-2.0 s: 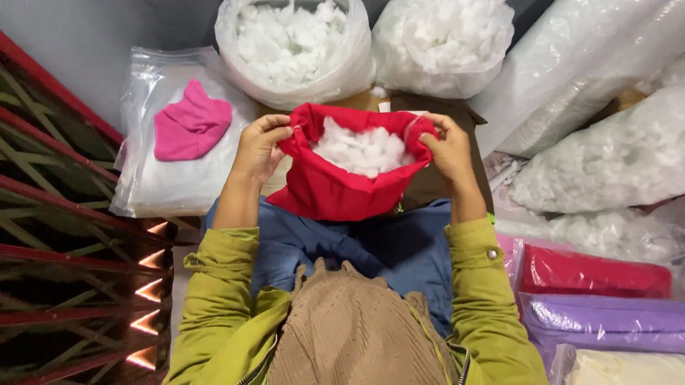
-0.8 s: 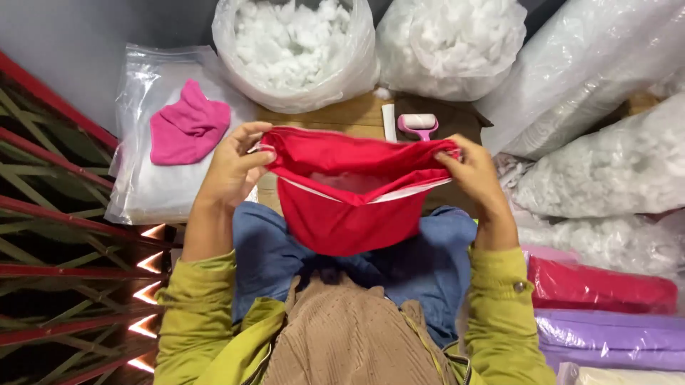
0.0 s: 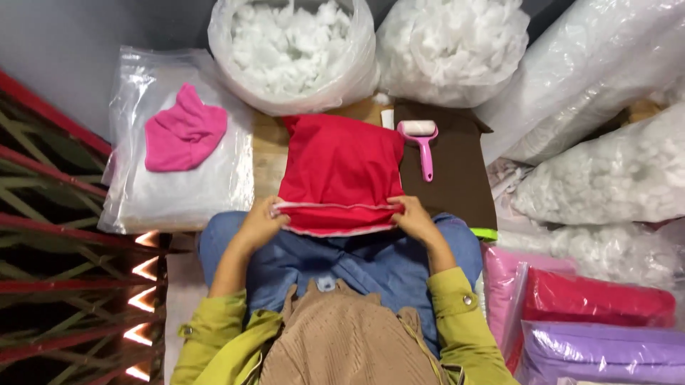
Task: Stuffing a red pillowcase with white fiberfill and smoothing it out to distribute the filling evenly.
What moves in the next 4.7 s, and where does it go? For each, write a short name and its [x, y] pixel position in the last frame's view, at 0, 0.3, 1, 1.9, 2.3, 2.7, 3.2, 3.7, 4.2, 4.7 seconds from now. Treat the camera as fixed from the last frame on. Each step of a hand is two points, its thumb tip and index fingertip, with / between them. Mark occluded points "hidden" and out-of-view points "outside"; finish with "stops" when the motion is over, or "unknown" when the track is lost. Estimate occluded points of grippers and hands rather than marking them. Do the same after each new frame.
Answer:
left hand: [288, 219]/[288, 207] [347, 154]/[345, 145] [335, 145]/[323, 128] [322, 139]/[305, 128] [334, 135]/[322, 121] [333, 152]/[327, 132] [316, 154]/[304, 150] [329, 147]/[320, 143] [318, 137]/[313, 133] [322, 152]/[315, 154]
right hand: [392, 218]/[385, 201] [352, 160]/[360, 144] [344, 137]/[351, 119] [355, 133]/[360, 123] [349, 126]/[355, 111] [340, 146]/[341, 128] [364, 153]/[370, 148] [340, 142]/[344, 136] [358, 128]/[365, 123] [345, 145]/[352, 150]

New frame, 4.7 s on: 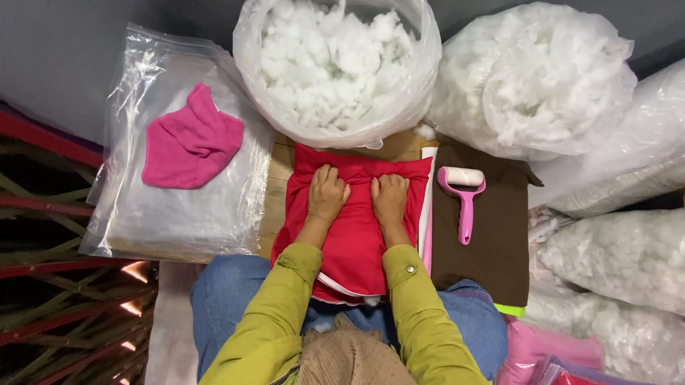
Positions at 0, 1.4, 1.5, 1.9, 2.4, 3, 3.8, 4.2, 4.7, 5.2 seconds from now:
red pillowcase: [353, 222] [352, 215] [350, 216] [353, 205] [363, 203] [378, 174] [382, 196] [364, 188] [368, 193] [370, 187]
left hand: [346, 184]/[338, 186] [347, 198]/[343, 174] [334, 190]/[323, 171] [320, 261]/[316, 249] [341, 268]/[333, 245] [310, 153]/[312, 143] [301, 149]/[299, 131] [308, 199]/[317, 202] [323, 181]/[321, 165] [327, 193]/[337, 165]
right hand: [374, 178]/[380, 185] [369, 201]/[371, 178] [383, 198]/[386, 177] [395, 259]/[395, 258] [457, 222]/[447, 206] [482, 177]/[477, 171] [503, 189]/[497, 163] [451, 209]/[436, 197] [462, 189]/[442, 166] [446, 182]/[444, 175]

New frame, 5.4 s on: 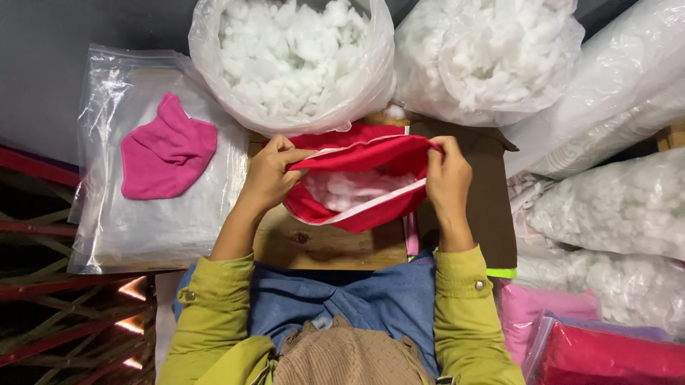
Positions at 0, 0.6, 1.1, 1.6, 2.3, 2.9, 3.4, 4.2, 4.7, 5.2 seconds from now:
red pillowcase: [353, 178] [345, 185] [344, 180] [345, 182] [341, 196] stops
clump of white fiberfill: hidden hidden hidden hidden [310, 69] [316, 59] [338, 98] [351, 208] hidden hidden
clump of white fiberfill: hidden hidden hidden hidden hidden hidden hidden hidden [298, 83] [360, 166]
left hand: [305, 169]/[314, 152] [303, 167]/[309, 163] [292, 156]/[299, 148] [298, 165]/[310, 145] [300, 116]/[304, 70] [299, 80]/[302, 45] [312, 97]/[327, 86] [334, 171]/[335, 147] [279, 91]/[281, 92] [328, 169]/[330, 164]
right hand: [432, 149]/[430, 142] [410, 168]/[399, 160] [394, 167]/[393, 145] [395, 164]/[396, 152] [321, 108]/[310, 63] [334, 77]/[320, 37] [361, 105]/[354, 89] [360, 175]/[357, 162] [315, 83]/[307, 76] [388, 172]/[383, 163]

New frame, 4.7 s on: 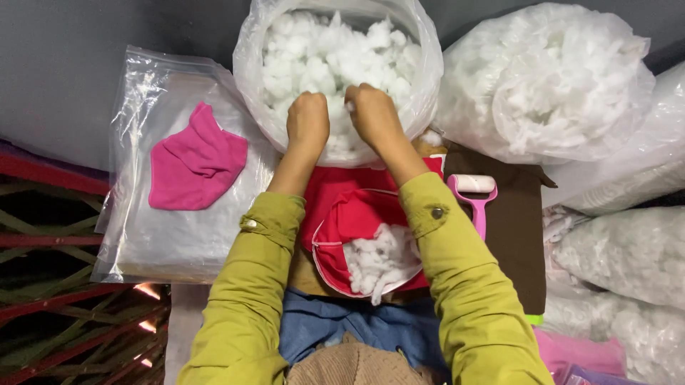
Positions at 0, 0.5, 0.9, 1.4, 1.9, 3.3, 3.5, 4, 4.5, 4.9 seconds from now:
clump of white fiberfill: [337, 107] [407, 221] [394, 247] hidden hidden hidden hidden hidden hidden hidden
clump of white fiberfill: hidden hidden hidden hidden [348, 120] [384, 240] [387, 239] hidden hidden hidden
left hand: [316, 112]/[319, 114] [371, 217]/[375, 213] [375, 283]/[386, 246] [354, 229]/[363, 188] [333, 142]/[333, 128] [363, 248]/[372, 240] [355, 233]/[375, 215] [341, 276]/[364, 227] [350, 264]/[375, 219] [364, 241]/[372, 216]
right hand: [356, 109]/[348, 102] [438, 233]/[436, 224] [394, 269]/[389, 239] [390, 244]/[379, 205] [368, 129]/[364, 123] [398, 229]/[393, 222] [417, 239]/[409, 236] [380, 272]/[374, 236] [398, 265]/[383, 221] [382, 232]/[374, 209]

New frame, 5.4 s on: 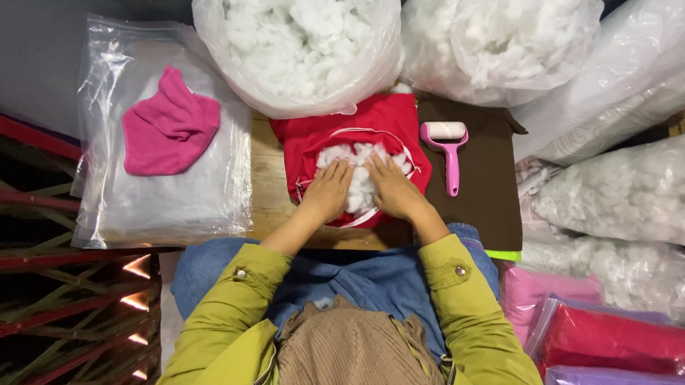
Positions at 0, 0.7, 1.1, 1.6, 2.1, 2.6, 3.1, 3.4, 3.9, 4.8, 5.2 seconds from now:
red pillowcase: [353, 158] [353, 158] [353, 158] [353, 158] [353, 158] [353, 158] [353, 158] [351, 164] [349, 162] [363, 165] [391, 153]
clump of white fiberfill: hidden [308, 64] [331, 44] [364, 169] [362, 173] [366, 165] hidden hidden hidden hidden hidden
left hand: [344, 203]/[351, 168] [280, 78]/[289, 74] [307, 47]/[307, 51] [350, 184]/[352, 165] [347, 182]/[346, 177] [358, 188]/[354, 148] [332, 169]/[335, 153] [303, 183]/[298, 176] [308, 167]/[302, 169] [326, 153]/[329, 130] [299, 135]/[308, 119]
right hand: [377, 197]/[366, 163] [334, 82]/[326, 79] [346, 45]/[343, 40] [385, 187]/[377, 149] [377, 176]/[370, 168] [377, 165]/[372, 136] [362, 187]/[359, 152] [422, 174]/[419, 159] [413, 185]/[408, 176] [422, 179]/[420, 176] [497, 150]/[498, 148]

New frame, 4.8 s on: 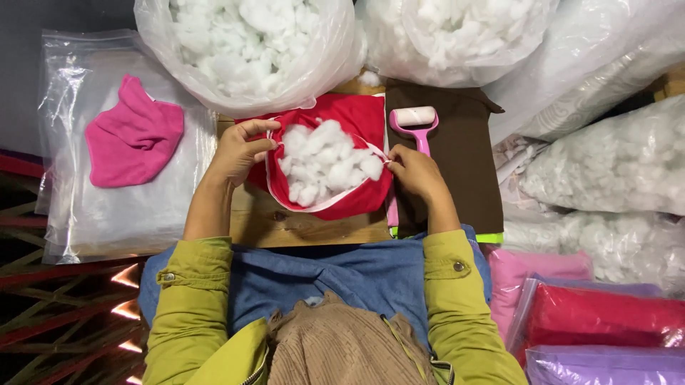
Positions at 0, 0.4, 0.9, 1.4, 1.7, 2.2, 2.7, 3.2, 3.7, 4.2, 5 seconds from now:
red pillowcase: [323, 156] [346, 141] [332, 142] [317, 229] [296, 175] [317, 172] [317, 155] [312, 161] [310, 162] [306, 160] [312, 154]
left hand: [280, 148]/[281, 124] [253, 131]/[261, 114] [214, 125]/[229, 110] [79, 204]/[3, 224] [127, 121]/[139, 103] [263, 222]/[257, 218] [261, 151]/[256, 146] [275, 150]/[271, 152] [254, 136]/[255, 122] [272, 161]/[274, 151] [272, 135]/[276, 121]
right hand: [390, 166]/[389, 162] [456, 130]/[457, 127] [450, 124]/[447, 122] [570, 191]/[572, 177] [465, 103]/[459, 98] [394, 176]/[390, 169] [412, 139]/[413, 138] [376, 168]/[366, 132] [351, 171]/[344, 140] [356, 132]/[347, 118] [363, 107]/[359, 99]

